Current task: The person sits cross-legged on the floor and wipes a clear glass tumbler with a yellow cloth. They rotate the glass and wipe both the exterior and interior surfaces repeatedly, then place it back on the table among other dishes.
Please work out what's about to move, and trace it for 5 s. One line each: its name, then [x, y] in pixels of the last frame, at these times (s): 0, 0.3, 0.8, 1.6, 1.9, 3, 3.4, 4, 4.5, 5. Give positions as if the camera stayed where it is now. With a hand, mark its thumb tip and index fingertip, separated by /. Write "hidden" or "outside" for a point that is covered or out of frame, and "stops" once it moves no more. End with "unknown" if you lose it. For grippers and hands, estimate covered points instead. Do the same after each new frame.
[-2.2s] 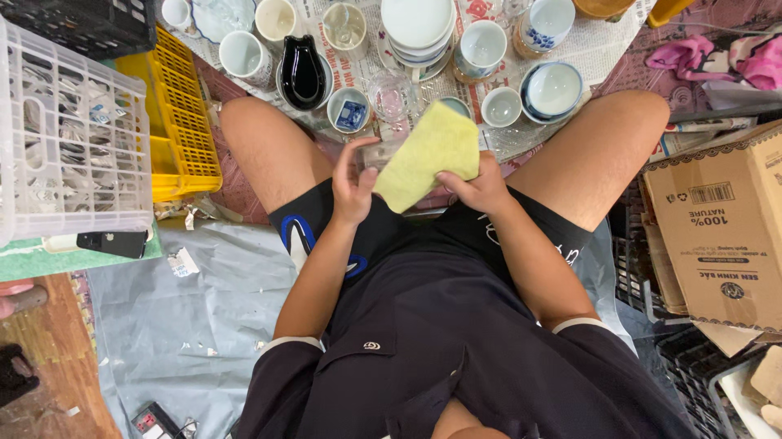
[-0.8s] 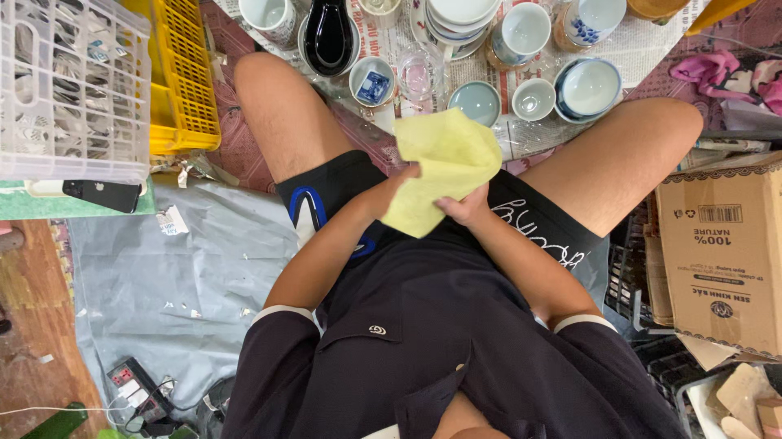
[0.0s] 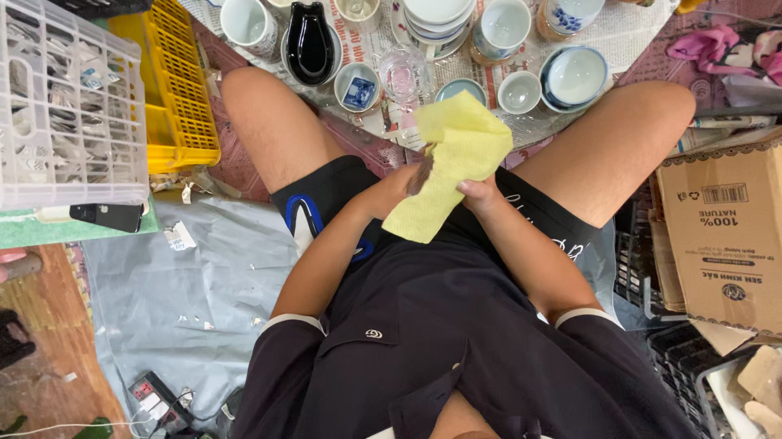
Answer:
clear glass tumbler: [422, 176] [426, 159] [434, 134] [418, 192] hidden hidden hidden [423, 140] [432, 129] [439, 134]
yellow cloth: [452, 161] [447, 155] [435, 166] [456, 176] [445, 162] [454, 167] [449, 156] [425, 170] [430, 165] [420, 173]
left hand: [439, 195]/[449, 173] [438, 191]/[436, 151] [429, 185]/[430, 150] [422, 230]/[440, 190] [432, 197]/[442, 173] [431, 220]/[448, 175] [431, 218]/[443, 180] [431, 186]/[436, 156] [438, 199]/[448, 166] [437, 184]/[418, 141]
right hand: [461, 185]/[448, 124] [446, 174]/[449, 123] [411, 194]/[422, 145] [486, 185]/[459, 119] [462, 176]/[456, 110] [458, 191]/[444, 124] [459, 184]/[441, 122] [414, 199]/[419, 144] [417, 188]/[426, 138] [410, 189]/[427, 127]

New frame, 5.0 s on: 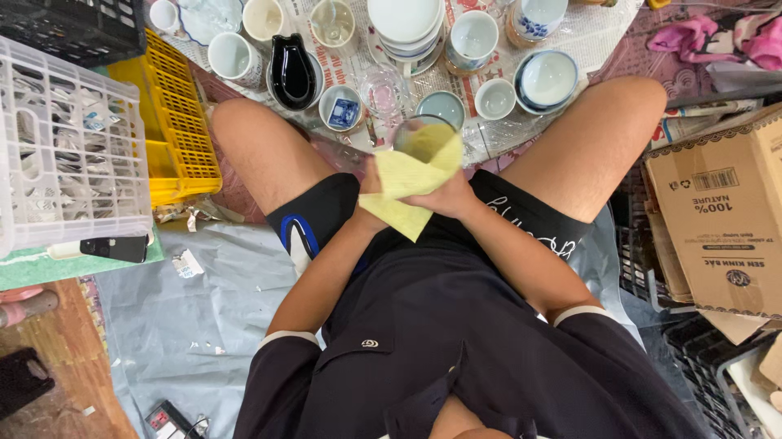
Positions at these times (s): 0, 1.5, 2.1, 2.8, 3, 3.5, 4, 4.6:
clear glass tumbler: [424, 144] [393, 119] outside outside outside outside outside outside
yellow cloth: [409, 183] [412, 181] [469, 98] [486, 44] [499, 23] [502, 38] [491, 25] [469, 23]
left hand: [427, 193]/[405, 153] [410, 147]/[396, 145] outside outside outside outside outside outside
right hand: [400, 200]/[412, 139] [424, 199]/[424, 153] [496, 98]/[501, 72] [504, 43]/[520, 2] [510, 35]/outside [498, 44]/outside [493, 30]/outside [484, 26]/outside

